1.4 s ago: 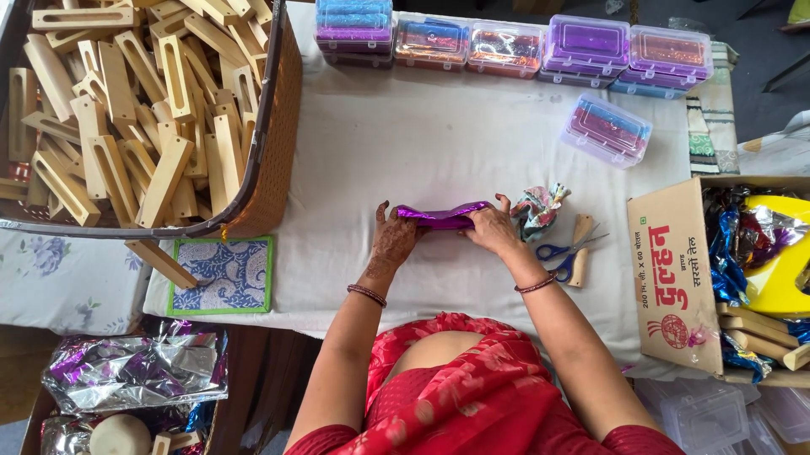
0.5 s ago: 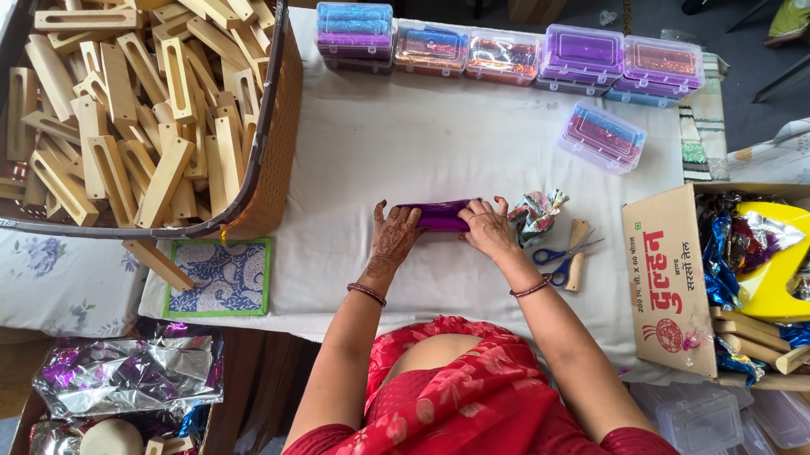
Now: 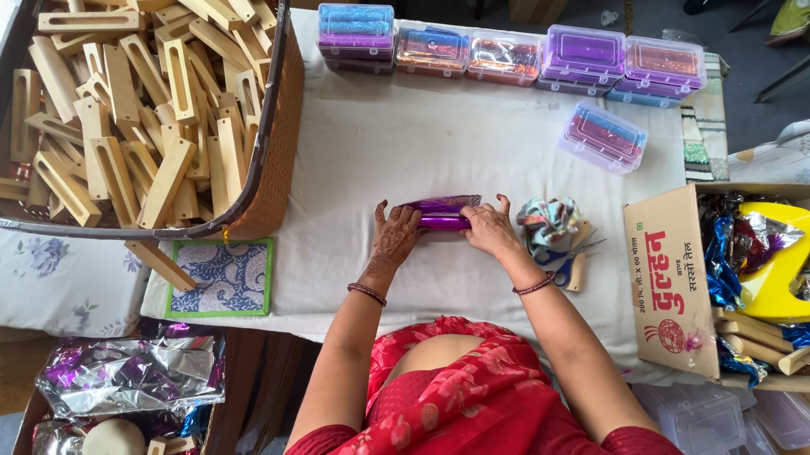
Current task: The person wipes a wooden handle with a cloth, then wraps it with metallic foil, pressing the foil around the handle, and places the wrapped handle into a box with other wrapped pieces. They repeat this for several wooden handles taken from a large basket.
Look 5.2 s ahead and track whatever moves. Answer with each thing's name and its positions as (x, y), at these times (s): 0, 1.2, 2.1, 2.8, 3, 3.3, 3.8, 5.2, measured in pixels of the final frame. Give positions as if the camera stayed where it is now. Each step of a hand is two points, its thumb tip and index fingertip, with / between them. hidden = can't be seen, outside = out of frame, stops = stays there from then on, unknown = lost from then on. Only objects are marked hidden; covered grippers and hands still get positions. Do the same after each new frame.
purple foil-wrapped handle: (442, 220) (442, 220) (445, 226) (445, 222) (443, 219) (442, 218) (445, 220) (554, 166)
left hand: (427, 231)/(416, 217) (426, 234)/(419, 216) (425, 236)/(417, 220) (428, 227)/(433, 211) (429, 227)/(432, 209) (430, 224)/(433, 202) (431, 225)/(434, 211) (424, 225)/(414, 208)
right hand: (463, 230)/(465, 216) (466, 230)/(465, 216) (467, 232)/(465, 221) (457, 232)/(457, 210) (455, 234)/(451, 216) (466, 220)/(451, 208) (467, 224)/(450, 215) (575, 181)/(576, 163)

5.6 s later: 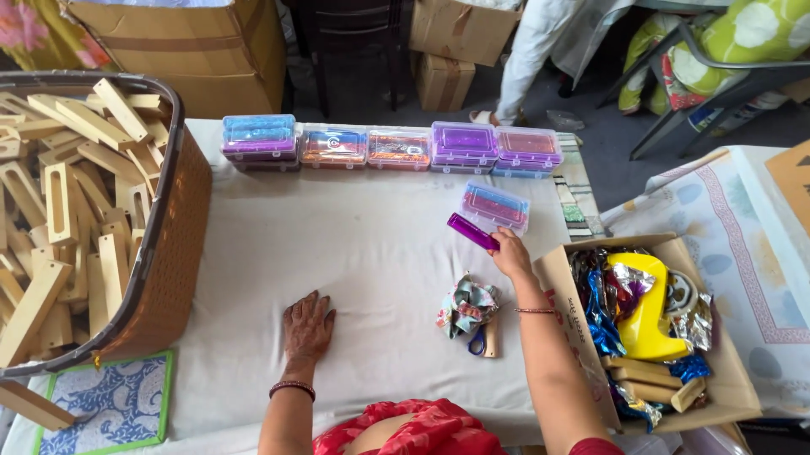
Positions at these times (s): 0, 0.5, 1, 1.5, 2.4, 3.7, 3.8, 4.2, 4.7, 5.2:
purple foil-wrapped handle: (473, 233) (484, 211) (482, 216) (480, 216) (487, 219) (397, 174) (395, 167) (398, 159) (399, 158) hidden
clear plastic box with blue and red pieces: (495, 209) (495, 209) (495, 206) (496, 206) (494, 208) (398, 164) (396, 159) (402, 151) stops
left hand: (333, 311)/(324, 297) (333, 312)/(324, 298) (333, 313)/(324, 299) (334, 313)/(326, 299) (333, 314)/(325, 299) (339, 314)/(329, 301) (339, 316)/(329, 301) (334, 320)/(324, 307) (331, 315)/(324, 301) (291, 297)/(283, 281)
right hand: (489, 249)/(489, 235) (511, 221)/(506, 207) (500, 224)/(496, 211) (501, 223)/(493, 214) (503, 245)/(504, 224) (409, 181)/(415, 172) (403, 172)/(409, 163) (408, 171)/(412, 160) (390, 232)/(397, 218) (449, 304)/(467, 280)

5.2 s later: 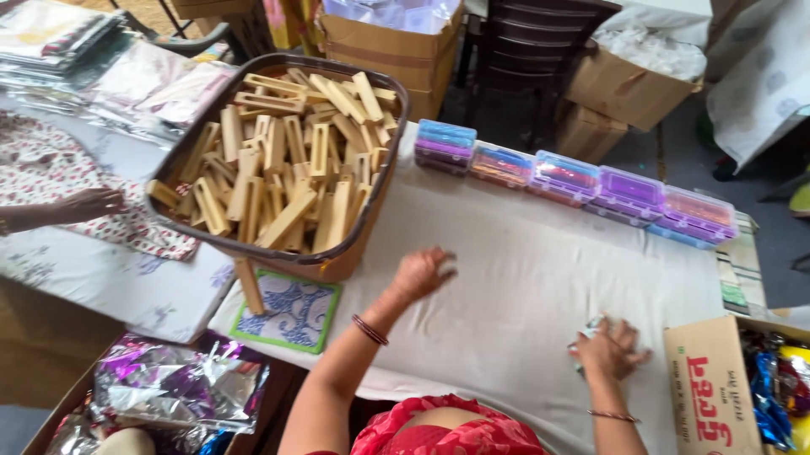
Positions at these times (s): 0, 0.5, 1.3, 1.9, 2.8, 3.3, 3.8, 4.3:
floral cloth: (595, 339) (571, 338) (569, 344) (559, 325) (584, 337) (581, 337) (552, 309) (577, 307)
wooden handle: (286, 220) (306, 207) (458, 212) (505, 321) (520, 321) (519, 319) (519, 318) (523, 312)
slotted wooden handle: hidden hidden hidden (516, 335) (544, 356) (544, 356) (516, 330) (531, 327)
left hand: (455, 274)/(451, 259) (310, 222)/(292, 208) (438, 238)/(446, 210) (491, 386)/(509, 345) outside/(598, 454) (570, 331)/(577, 295) (507, 342)/(497, 288) (499, 336)/(490, 294)
right hand: (579, 337)/(605, 320) (552, 336)/(559, 323) (570, 361)/(567, 346) (539, 334)/(543, 317) (553, 340)/(544, 331) (521, 356)/(528, 334) (529, 327)/(520, 311) (552, 328)/(554, 315)

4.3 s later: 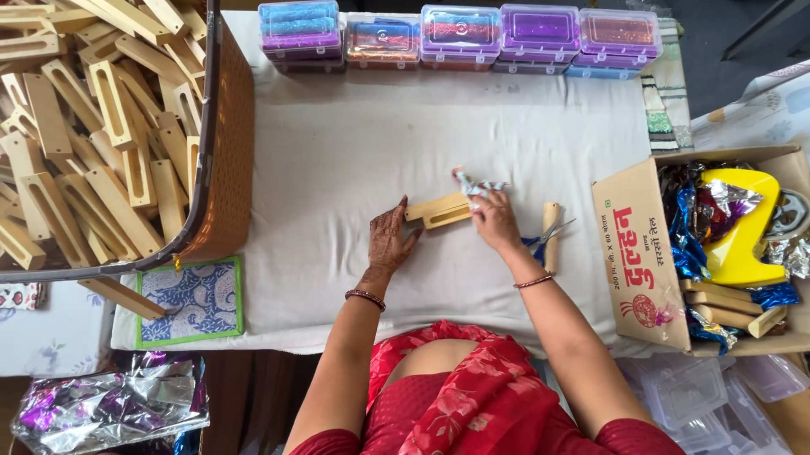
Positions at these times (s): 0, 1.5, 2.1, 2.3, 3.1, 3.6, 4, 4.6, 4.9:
floral cloth: (477, 188) (469, 195) (450, 208) (481, 189) (467, 197) (478, 186) (476, 189) (451, 193) (453, 187)
wooden handle: (437, 205) (440, 203) (425, 209) (435, 207) (436, 208) (449, 206) (448, 217) (434, 204) (436, 211)
slotted wooden handle: (451, 216) (446, 225) (434, 234) (445, 228) (445, 231) (452, 222) (451, 230) (439, 229) (443, 234)
left hand: (422, 235)/(400, 196) (426, 245)/(418, 225) (424, 241)/(418, 234) (425, 242)/(418, 240) (419, 225)/(414, 209) (429, 208)/(440, 205) (434, 212)/(443, 213) (413, 220)/(419, 204) (421, 229)/(416, 197)
right hand: (472, 210)/(471, 195) (457, 223)/(459, 202) (448, 234)/(434, 219) (479, 212)/(467, 193) (459, 218)/(457, 201) (468, 211)/(471, 192) (457, 216)/(457, 193) (449, 210)/(453, 190) (440, 218)/(442, 193)

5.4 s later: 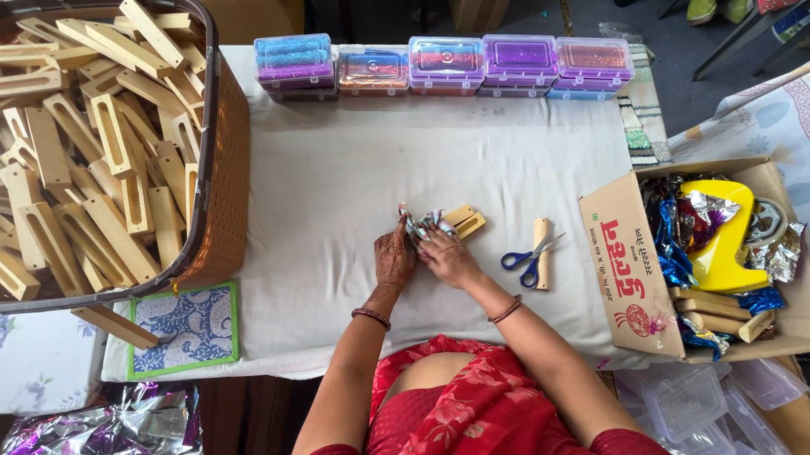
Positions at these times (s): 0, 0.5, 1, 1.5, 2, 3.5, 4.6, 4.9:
floral cloth: (427, 225) (434, 216) (476, 197) (462, 197) (493, 204) (493, 198) (457, 208) (445, 212)
slotted wooden handle: (462, 229) (462, 229) (462, 229) (462, 229) (467, 237) (463, 240) (443, 237) (449, 233)
left hand: (410, 241)/(403, 212) (415, 247)/(406, 213) (422, 245)/(408, 213) (424, 246)/(410, 214) (447, 265)/(450, 240) (437, 249)/(431, 250) (433, 257)/(416, 218) (434, 260)/(415, 218)
right hand: (421, 257)/(421, 239) (427, 239)/(422, 223) (448, 222)/(462, 196) (464, 221)/(457, 207) (491, 223)/(491, 205) (488, 224)/(492, 201) (448, 234)/(445, 216) (443, 235)/(441, 221)

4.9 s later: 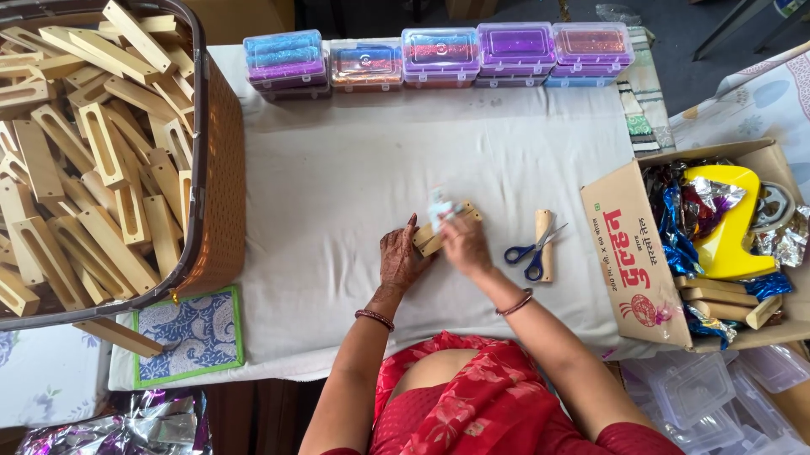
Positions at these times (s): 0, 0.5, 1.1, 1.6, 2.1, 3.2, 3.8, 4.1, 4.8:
floral cloth: (443, 210) (472, 191) (463, 191) (447, 215) (467, 229) (435, 238) (447, 221) (460, 210) (452, 220)
right hand: (441, 233)/(440, 219) (465, 215)/(472, 196) (455, 216)/(463, 194) (437, 241)/(438, 216) (459, 200)/(463, 207) (430, 263)/(425, 250) (438, 244)/(433, 230) (452, 233)/(450, 216) (453, 245)/(456, 234)

